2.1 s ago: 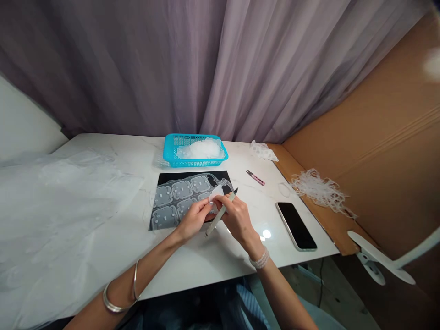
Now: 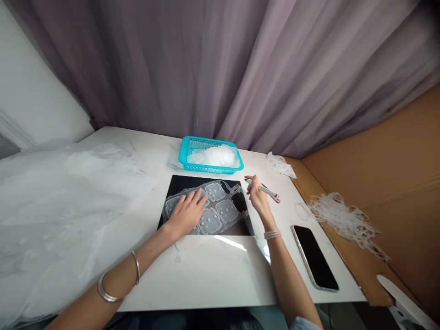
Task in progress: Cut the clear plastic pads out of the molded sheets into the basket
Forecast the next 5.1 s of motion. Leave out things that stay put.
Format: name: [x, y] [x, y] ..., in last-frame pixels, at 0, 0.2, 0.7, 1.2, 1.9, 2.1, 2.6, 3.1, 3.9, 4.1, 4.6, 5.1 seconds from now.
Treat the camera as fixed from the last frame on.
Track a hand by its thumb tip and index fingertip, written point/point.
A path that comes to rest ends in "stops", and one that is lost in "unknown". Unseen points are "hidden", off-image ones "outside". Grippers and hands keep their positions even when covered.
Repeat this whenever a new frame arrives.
white craft knife: [264, 189] [235, 194] [221, 193] [222, 204] [220, 202] [283, 194] [250, 214] [230, 203] [237, 192] [231, 196] [238, 196] [235, 202]
clear molded plastic sheet: [208, 207] [204, 209] [199, 210] [198, 211] [201, 210] [204, 210] [191, 215] [191, 215] [205, 213] [201, 217] stops
clear plastic pad: [214, 192] [214, 192] [214, 192] [214, 192] [243, 190] [252, 189] [200, 209] [201, 198] [196, 198] [198, 199] [200, 198] [201, 195]
left hand: [204, 207]/[209, 196] [203, 208]/[209, 197] [203, 210]/[207, 197] [203, 209]/[207, 196] [201, 208]/[206, 194] [201, 209]/[206, 194] [204, 189]/[213, 198] [208, 204]/[209, 199] [198, 190]/[197, 186] [197, 190]/[199, 186] [194, 188]/[200, 184] [185, 182]/[199, 183]
right hand: [254, 177]/[244, 179] [219, 184]/[215, 188] [207, 189]/[211, 195] [210, 196]/[211, 203] [213, 192]/[208, 189] [258, 184]/[255, 184] [228, 197]/[207, 203] [210, 197]/[223, 197] [228, 180]/[237, 183] [210, 190]/[222, 192] [211, 193]/[226, 194] [214, 188]/[227, 194]

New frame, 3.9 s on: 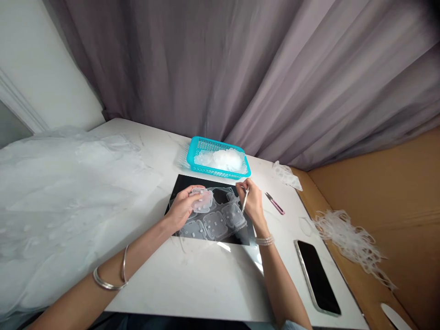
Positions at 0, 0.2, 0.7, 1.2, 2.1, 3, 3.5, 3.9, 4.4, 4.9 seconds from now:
white craft knife: [245, 200] [239, 203] [246, 204] [242, 210] [245, 159] [247, 226] [241, 228] [236, 240] [253, 224] [288, 252]
clear molded plastic sheet: [212, 218] [209, 222] [209, 222] [209, 222] [209, 214] [202, 209] [200, 210] [200, 210] [203, 213] [207, 210]
clear plastic pad: [201, 200] [203, 201] [206, 201] [206, 198] [231, 156] hidden hidden hidden hidden hidden
left hand: [205, 193]/[204, 188] [204, 193]/[206, 189] [201, 190]/[207, 186] [193, 183]/[206, 185] [219, 218]/[223, 202] [214, 234]/[227, 224] [213, 233]/[226, 225] [213, 233]/[224, 226] [215, 232]/[228, 221] [219, 207]/[229, 217]
right hand: [236, 186]/[245, 191] [218, 195]/[230, 197] [219, 197]/[233, 200] [222, 193]/[235, 201] [241, 151]/[248, 160] [229, 214]/[223, 217] [227, 217]/[224, 226] [225, 221]/[218, 216] [244, 214]/[238, 206] [259, 227]/[245, 219]

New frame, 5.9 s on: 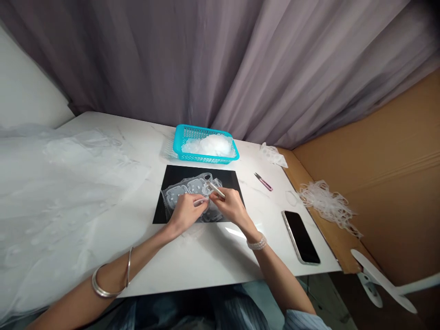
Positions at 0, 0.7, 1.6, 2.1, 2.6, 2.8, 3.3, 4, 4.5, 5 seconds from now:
white craft knife: [216, 189] [231, 181] [240, 182] [232, 183] [234, 190] [239, 190] [251, 191] [257, 194] [265, 209] [264, 204]
clear plastic pad: [206, 195] [201, 201] [207, 200] [202, 196] [202, 197] [206, 194] [212, 190] [214, 183] [217, 188] [218, 189]
left hand: [208, 202]/[208, 206] [210, 193]/[213, 187] [207, 189]/[211, 186] [200, 185]/[204, 181] [202, 184]/[204, 177] [207, 191]/[208, 185] [209, 195]/[210, 185] [201, 186]/[201, 177] [209, 201]/[213, 201] [211, 199]/[212, 202]
right hand: [214, 195]/[214, 201] [213, 191]/[210, 195] [216, 188]/[214, 189] [216, 189]/[214, 194] [214, 194]/[212, 197] [216, 198]/[213, 196] [220, 197]/[217, 199] [224, 194]/[223, 193] [222, 208]/[221, 203] [222, 206]/[221, 202]

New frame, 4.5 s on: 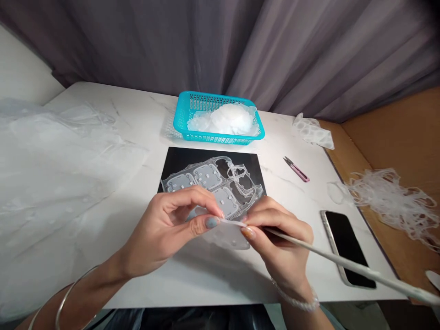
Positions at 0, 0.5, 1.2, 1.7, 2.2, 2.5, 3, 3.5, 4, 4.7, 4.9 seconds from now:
white craft knife: [337, 259] [334, 247] [298, 198] [281, 182] [278, 180] [243, 111] [257, 159] [280, 153] [245, 166] [231, 172] [238, 187]
clear molded plastic sheet: [210, 191] [210, 191] [210, 191] [210, 191] [210, 191] [207, 194] [210, 190] [221, 190] [215, 195] stops
clear plastic pad: [228, 234] [229, 241] [214, 182] [223, 193] [221, 187] [241, 104] hidden hidden hidden hidden hidden
left hand: [216, 216]/[221, 221] [218, 216]/[220, 222] [211, 192]/[222, 182] [217, 199]/[229, 191] [213, 193]/[225, 187] [217, 203]/[223, 182] [216, 207]/[222, 186] [210, 199]/[214, 180] [209, 199]/[211, 188] [211, 197]/[216, 180] [211, 198]/[216, 180]
right hand: [237, 226]/[237, 226] [238, 224]/[237, 224] [256, 184]/[244, 190] [241, 190]/[241, 199] [242, 184]/[239, 189] [239, 115]/[237, 115] [248, 166]/[251, 173] [279, 159]/[283, 155] [225, 161]/[220, 164] [216, 171]/[212, 177] [219, 178]/[214, 184]

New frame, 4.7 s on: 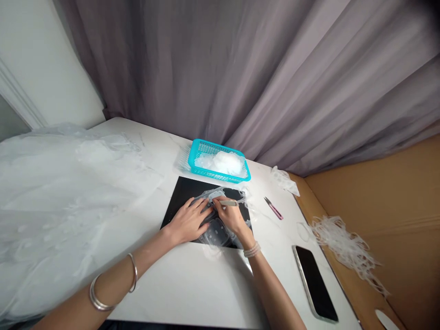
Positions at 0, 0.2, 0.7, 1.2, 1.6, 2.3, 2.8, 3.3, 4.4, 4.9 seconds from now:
white craft knife: [228, 203] [232, 214] [219, 222] [294, 210] [261, 228] [236, 215] [249, 212] [255, 224] [236, 233] [247, 214]
clear molded plastic sheet: [217, 220] [216, 219] [218, 220] [226, 221] [226, 223] [226, 223] [226, 222] [229, 220] stops
clear plastic pad: [215, 195] [215, 195] [215, 195] [269, 200] [237, 225] [222, 214] [223, 212] [249, 213] [227, 213] [222, 214]
left hand: [209, 222]/[214, 208] [209, 222]/[214, 208] [208, 221]/[212, 207] [208, 221]/[216, 206] [213, 198]/[221, 211] [216, 217]/[215, 212] [213, 202]/[211, 199] [214, 202]/[212, 200] [201, 191]/[211, 197] [202, 195]/[212, 192]
right hand: [217, 199]/[212, 204] [218, 206]/[213, 211] [213, 209]/[205, 201] [274, 195]/[267, 191] [239, 216]/[222, 209] [219, 210]/[229, 209] [240, 196]/[248, 203] [226, 202]/[240, 211] [214, 213]/[229, 220] [224, 203]/[235, 211]

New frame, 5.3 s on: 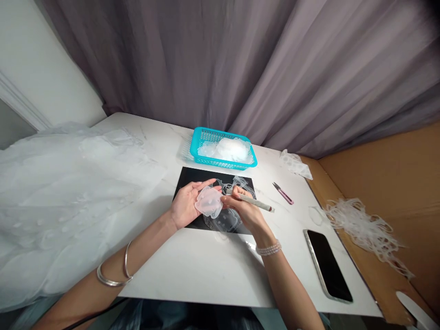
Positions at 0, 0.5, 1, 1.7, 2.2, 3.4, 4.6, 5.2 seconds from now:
white craft knife: [253, 202] [231, 147] [256, 213] [238, 217] [238, 230] [285, 231] [243, 188] [248, 188]
clear molded plastic sheet: [225, 211] [224, 209] [218, 206] [214, 203] [215, 204] [218, 208] stops
clear plastic pad: [209, 202] [216, 145] hidden hidden hidden hidden hidden hidden
clear plastic pad: [233, 209] [233, 209] [233, 209] [233, 209] [233, 209] [214, 226] [211, 207] [214, 207]
left hand: [203, 182]/[215, 180] [221, 221]/[228, 204] [212, 223]/[226, 206] [213, 226]/[224, 216] [215, 225]/[223, 216] [223, 208]/[228, 213] [212, 194]/[219, 188] [213, 195]/[222, 189]
right hand: [225, 196]/[238, 200] [223, 134]/[230, 142] [238, 202]/[233, 199] [227, 209]/[225, 218] [226, 214]/[220, 210] [271, 208]/[242, 204] [221, 195]/[217, 199] [228, 193]/[226, 199]

